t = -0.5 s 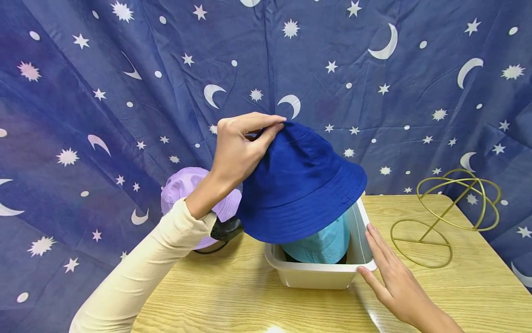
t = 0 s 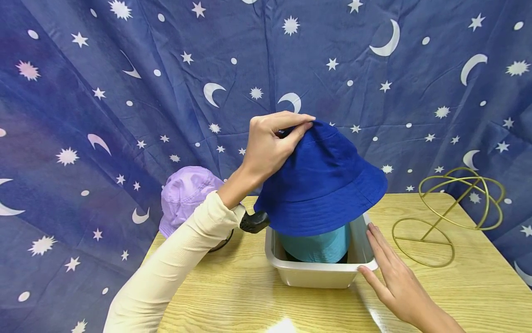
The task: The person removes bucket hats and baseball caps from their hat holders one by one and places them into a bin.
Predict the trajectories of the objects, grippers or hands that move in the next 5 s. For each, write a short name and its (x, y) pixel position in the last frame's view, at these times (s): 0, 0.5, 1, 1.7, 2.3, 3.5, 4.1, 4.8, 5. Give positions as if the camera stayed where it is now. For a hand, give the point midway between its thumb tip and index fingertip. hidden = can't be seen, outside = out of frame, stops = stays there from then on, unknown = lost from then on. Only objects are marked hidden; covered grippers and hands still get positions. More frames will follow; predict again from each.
dark blue bucket hat: (321, 179) (340, 182) (347, 185) (341, 199) (320, 209) (320, 214) (313, 214) stops
left hand: (310, 121) (329, 127) (333, 136) (335, 160) (304, 178) (324, 216) (313, 204) (262, 182) (248, 177)

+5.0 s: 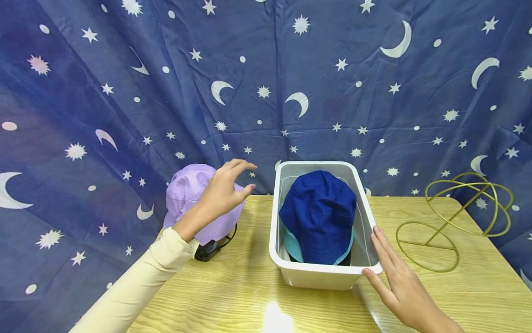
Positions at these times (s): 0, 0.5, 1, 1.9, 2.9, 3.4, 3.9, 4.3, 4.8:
lavender bucket hat: (196, 200) (196, 200) (196, 200) (206, 203) (202, 204) (201, 202) (207, 207) stops
left hand: (255, 177) (228, 171) (207, 168) (201, 168) (192, 166) (188, 163) (195, 172) (203, 178) (198, 170)

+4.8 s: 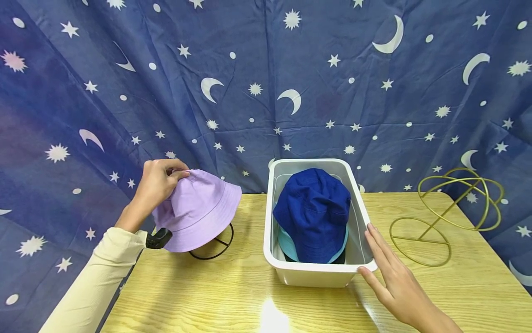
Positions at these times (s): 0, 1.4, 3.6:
lavender bucket hat: (198, 209) (170, 186) (270, 154)
left hand: (189, 171) (142, 146) (255, 97)

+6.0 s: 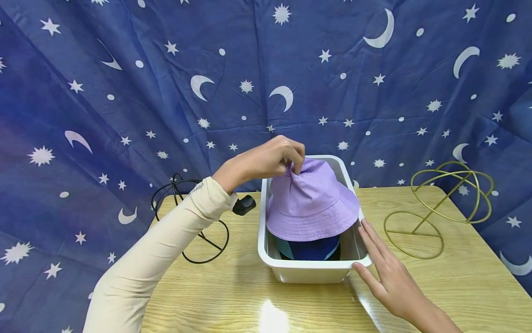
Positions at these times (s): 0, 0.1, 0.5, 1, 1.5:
lavender bucket hat: (311, 202) (312, 203) (319, 209) (308, 202) (307, 204)

